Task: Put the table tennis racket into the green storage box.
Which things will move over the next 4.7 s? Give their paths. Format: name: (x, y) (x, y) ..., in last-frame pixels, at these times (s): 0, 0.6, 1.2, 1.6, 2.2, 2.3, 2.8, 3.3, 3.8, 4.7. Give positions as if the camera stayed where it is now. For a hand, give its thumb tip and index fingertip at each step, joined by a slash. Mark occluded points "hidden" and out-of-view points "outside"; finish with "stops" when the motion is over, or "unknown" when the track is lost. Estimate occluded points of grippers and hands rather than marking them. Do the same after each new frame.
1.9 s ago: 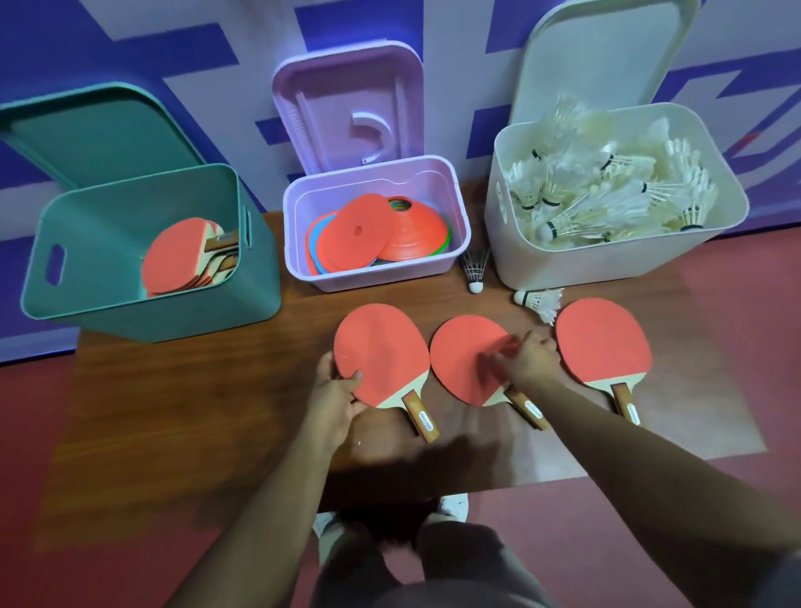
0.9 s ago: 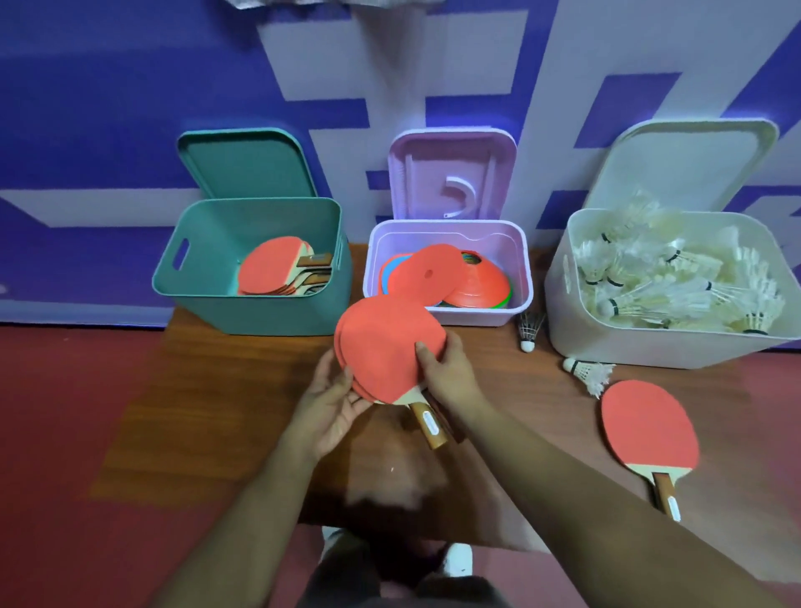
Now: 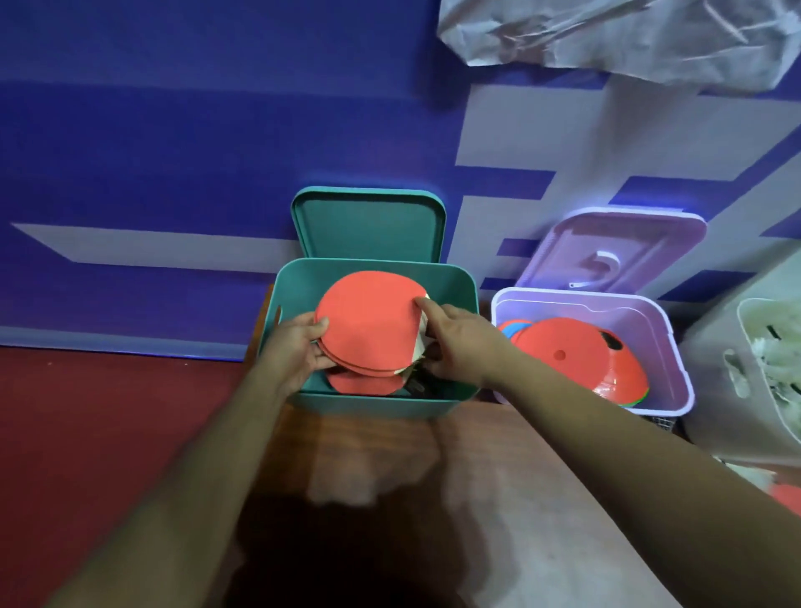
red table tennis racket: (373, 320) (370, 332) stops
red table tennis racket: (787, 498) (787, 498) (787, 498) (787, 498) (787, 498) (787, 498) (787, 498) (787, 498) (787, 498) (769, 536)
black shuttlecock: (663, 424) (663, 424) (663, 424) (663, 424) (674, 431) (685, 449) (760, 499) outside outside outside
white shuttlecock: (751, 476) (751, 476) (751, 476) (751, 476) (748, 479) (765, 485) outside outside outside outside
left hand: (330, 324)/(339, 315) (332, 336)/(327, 332) (558, 446)/(567, 442) (669, 455)/(655, 457) (678, 453)/(661, 450) (682, 476)/(666, 467) (791, 542)/(775, 485) outside outside (794, 535)/(784, 528)
right hand: (426, 363)/(422, 297) (420, 357)/(412, 315) (662, 499)/(668, 462) (782, 521)/(794, 509) (767, 494)/(764, 496) (787, 502)/(786, 501) outside outside outside outside

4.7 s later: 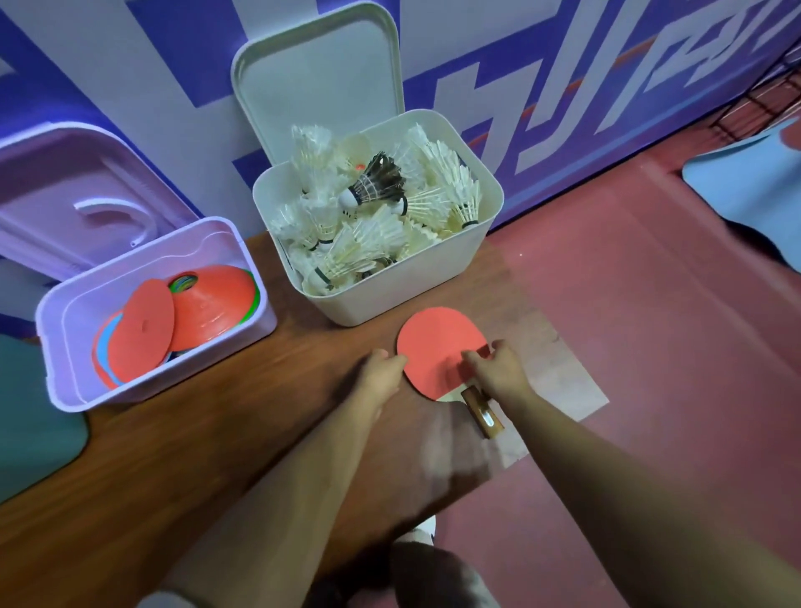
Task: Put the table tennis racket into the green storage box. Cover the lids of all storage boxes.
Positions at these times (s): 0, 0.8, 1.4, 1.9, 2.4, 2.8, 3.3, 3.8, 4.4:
red table tennis racket: (444, 356) (192, 353) outside outside outside outside outside outside hidden
left hand: (406, 360)/(403, 358) (61, 368)/(54, 358) outside outside outside outside outside outside outside
right hand: (463, 351)/(483, 354) (215, 366)/(220, 340) outside outside outside outside outside outside outside

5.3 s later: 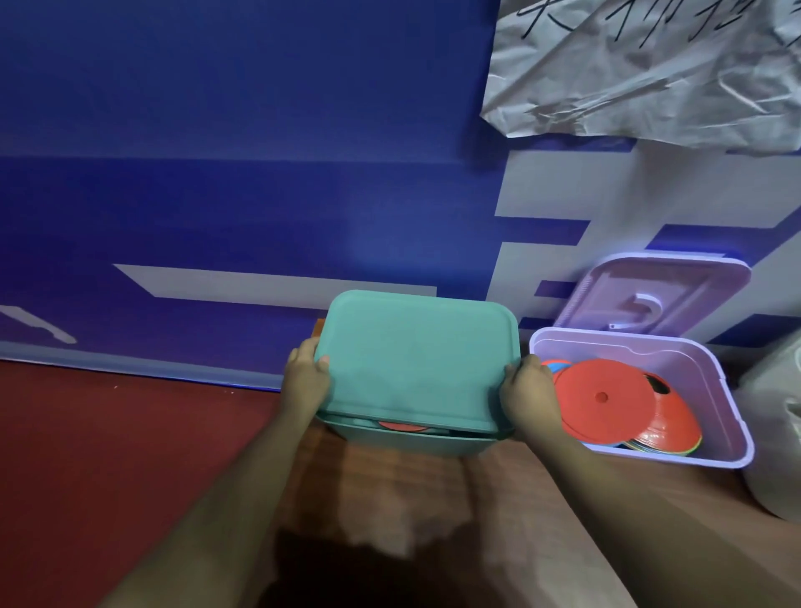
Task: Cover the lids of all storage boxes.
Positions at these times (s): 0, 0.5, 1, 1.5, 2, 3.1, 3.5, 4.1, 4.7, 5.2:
green box lid: (418, 361) (420, 364) (416, 366) (417, 366) (419, 370) (421, 379) (388, 369) stops
purple box lid with handle: (653, 296) (653, 296) (653, 296) (653, 296) (653, 296) (653, 296) (653, 296) (653, 294) (756, 313) (706, 389)
left hand: (321, 360)/(319, 344) (330, 371)/(322, 348) (357, 431)/(332, 375) (358, 430)/(335, 381) (323, 404)/(319, 383) (331, 337)/(325, 343) (432, 298)/(424, 285) (619, 271)/(594, 267) (795, 318)/outside (601, 377)/(552, 361)
right hand: (519, 375)/(521, 376) (518, 382)/(525, 373) (458, 451)/(497, 389) (484, 438)/(501, 407) (520, 427)/(523, 424) (513, 339)/(516, 354) (602, 312)/(619, 311) (702, 292)/(725, 291) outside/(748, 299) outside/(800, 379)

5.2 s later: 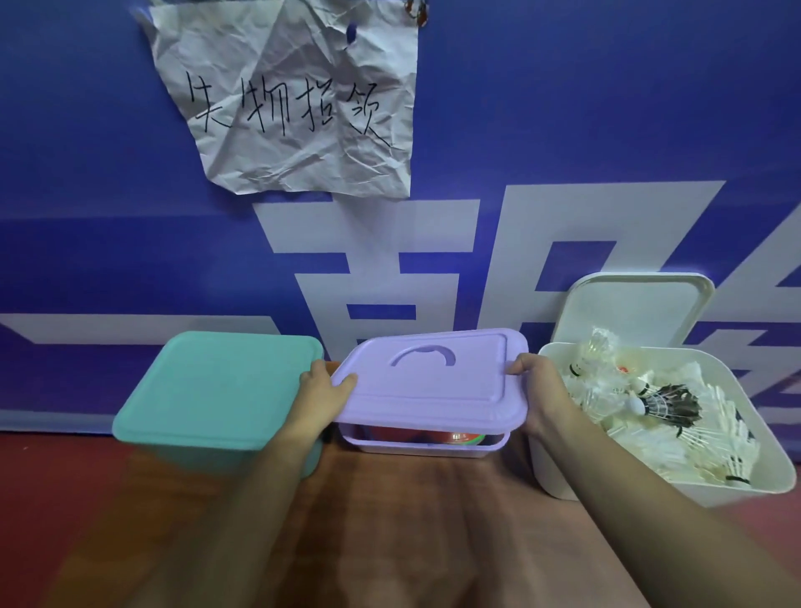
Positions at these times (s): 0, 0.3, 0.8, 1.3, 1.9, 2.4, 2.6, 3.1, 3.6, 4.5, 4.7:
black shuttlecock: (667, 405) (667, 405) (667, 405) (667, 405) (667, 405) (667, 405) (667, 405) (667, 393) (680, 363) (665, 382) (665, 382)
purple box lid with handle: (431, 379) (423, 386) (424, 396) (423, 396) (417, 395) stops
left hand: (353, 376)/(328, 368) (356, 388)/(344, 393) (364, 404)/(338, 400) (365, 405)/(339, 396) (397, 380)/(389, 371) (554, 345)/(544, 332) (643, 391)/(621, 358) (628, 407)/(614, 389) (619, 378)/(615, 366) (622, 397)/(598, 361) (635, 401)/(602, 365)
right hand: (506, 375)/(486, 364) (485, 371)/(500, 383) (497, 399)/(506, 395) (497, 397)/(507, 390) (477, 385)/(492, 367) (678, 363)/(699, 344) (667, 396)/(673, 374) (664, 394)/(664, 391) (674, 359)/(669, 358) (656, 381)/(640, 374) (653, 371)/(644, 372)

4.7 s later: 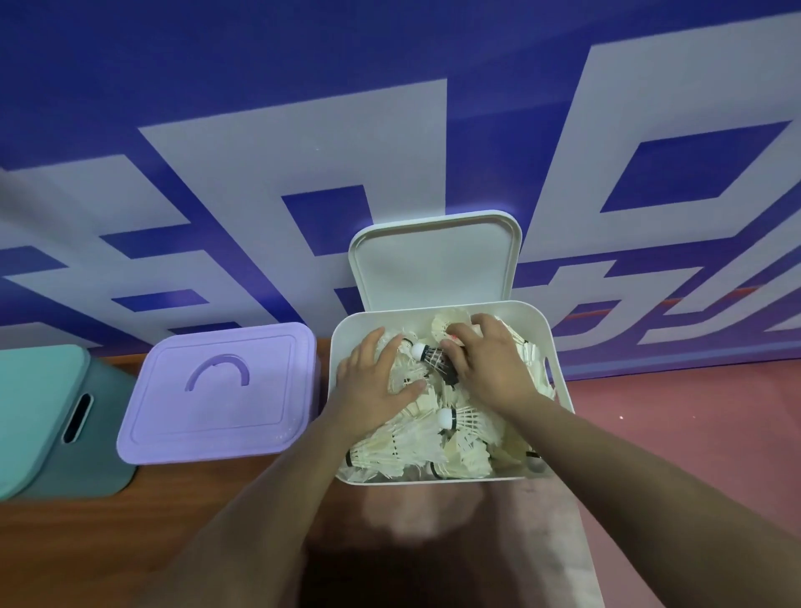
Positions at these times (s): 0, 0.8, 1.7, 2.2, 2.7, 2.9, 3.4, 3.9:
white box lid: (434, 261) (430, 250) (455, 369) (450, 384) stops
left hand: (422, 380)/(403, 335) (336, 238)/(343, 223) (281, 404)/(251, 380) (331, 407)/(320, 407) (338, 411)/(324, 414) (335, 408)/(327, 408) (344, 408)/(326, 378) (332, 411)/(311, 386)
right hand: (449, 340)/(452, 337) (506, 211)/(522, 215) (622, 443)/(603, 408) (575, 380)/(584, 409) (562, 387)/(565, 389) (556, 377)/(559, 357) (545, 356)/(553, 320) (529, 361)/(554, 336)

